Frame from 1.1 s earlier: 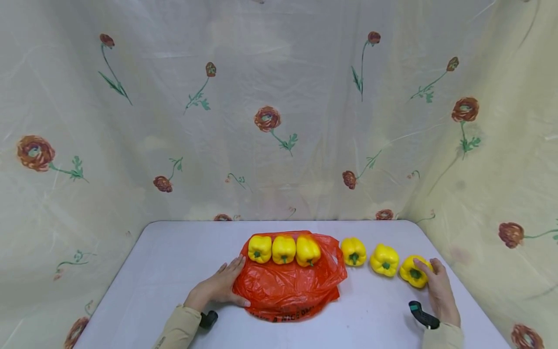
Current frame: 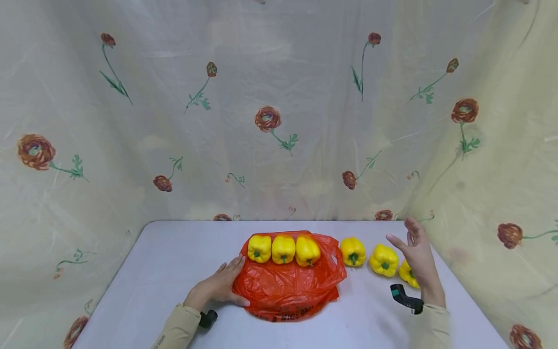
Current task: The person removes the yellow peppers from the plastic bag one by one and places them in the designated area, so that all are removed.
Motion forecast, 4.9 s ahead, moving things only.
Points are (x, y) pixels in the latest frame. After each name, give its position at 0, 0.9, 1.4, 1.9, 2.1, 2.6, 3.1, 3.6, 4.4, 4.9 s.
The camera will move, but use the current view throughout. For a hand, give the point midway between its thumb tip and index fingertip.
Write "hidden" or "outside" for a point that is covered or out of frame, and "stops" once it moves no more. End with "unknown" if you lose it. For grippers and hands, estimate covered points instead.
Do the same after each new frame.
yellow bell pepper: (307, 250) (307, 250) (307, 250) (307, 250) (307, 250) (306, 251) (307, 251) (307, 257) (307, 261) (307, 262)
right hand: (398, 223) (335, 230) (325, 234) (321, 235) (318, 236) (313, 237) (312, 238) (311, 247) stops

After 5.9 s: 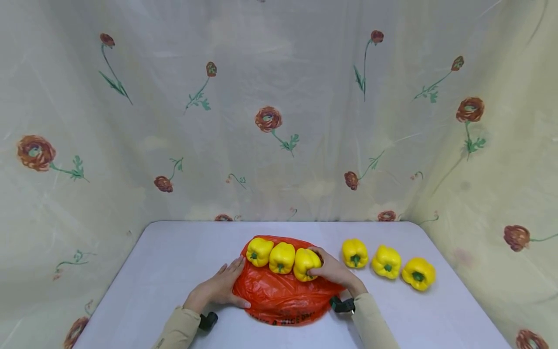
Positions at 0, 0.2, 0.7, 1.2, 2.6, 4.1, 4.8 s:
yellow bell pepper: (307, 265) (307, 264) (308, 261) (308, 259) (323, 263) (368, 293) (369, 295)
right hand: (311, 254) (311, 254) (311, 251) (312, 249) (327, 252) (367, 279) (368, 280)

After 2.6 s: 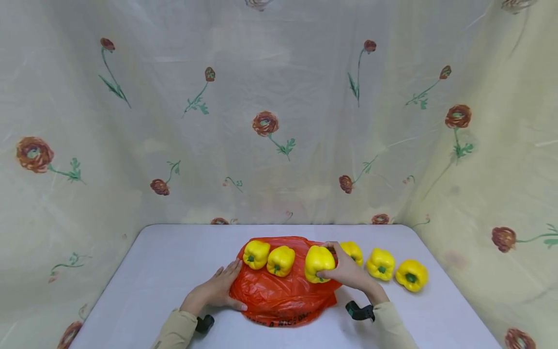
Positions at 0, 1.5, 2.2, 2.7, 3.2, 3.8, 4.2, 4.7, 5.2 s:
yellow bell pepper: (319, 264) (363, 293) stops
right hand: (322, 254) (361, 280) (363, 281) (361, 276) (362, 270) (344, 259) (325, 250) (306, 240) (293, 242)

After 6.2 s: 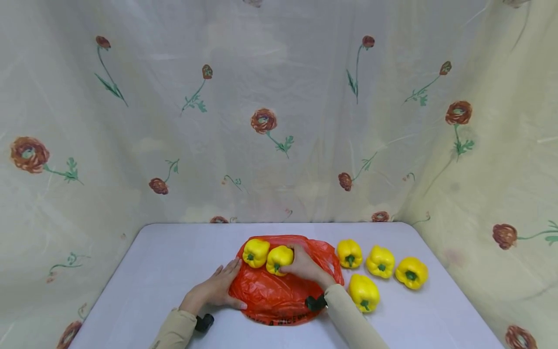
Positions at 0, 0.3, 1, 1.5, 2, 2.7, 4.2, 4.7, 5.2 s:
yellow bell pepper: (280, 261) (279, 261) (279, 259) (285, 265) (301, 273) (343, 277) (396, 295) stops
right hand: (287, 252) (287, 252) (287, 250) (292, 255) (306, 263) (346, 267) (395, 283) (395, 284) (393, 278)

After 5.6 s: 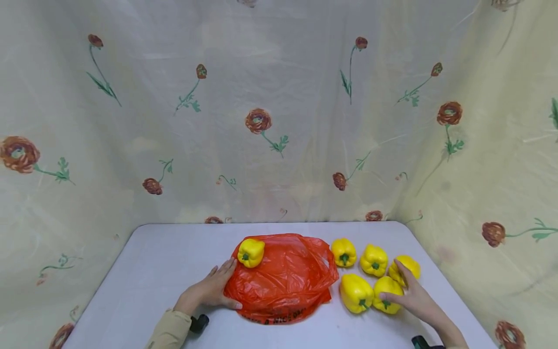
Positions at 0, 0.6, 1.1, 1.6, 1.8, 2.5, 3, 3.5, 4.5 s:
right hand: (386, 269) (353, 248) (314, 239) (287, 233) (278, 234) (262, 237) (261, 242) stops

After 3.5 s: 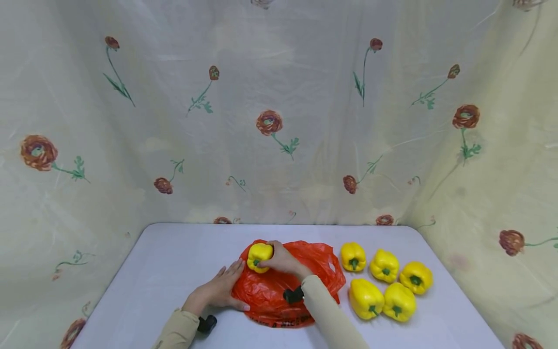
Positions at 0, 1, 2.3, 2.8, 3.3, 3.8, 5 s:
yellow bell pepper: (260, 258) (261, 257) (292, 279) (323, 289) (363, 287) (399, 287) hidden
right hand: (269, 249) (270, 248) (297, 270) (325, 279) (363, 277) (397, 278) unknown

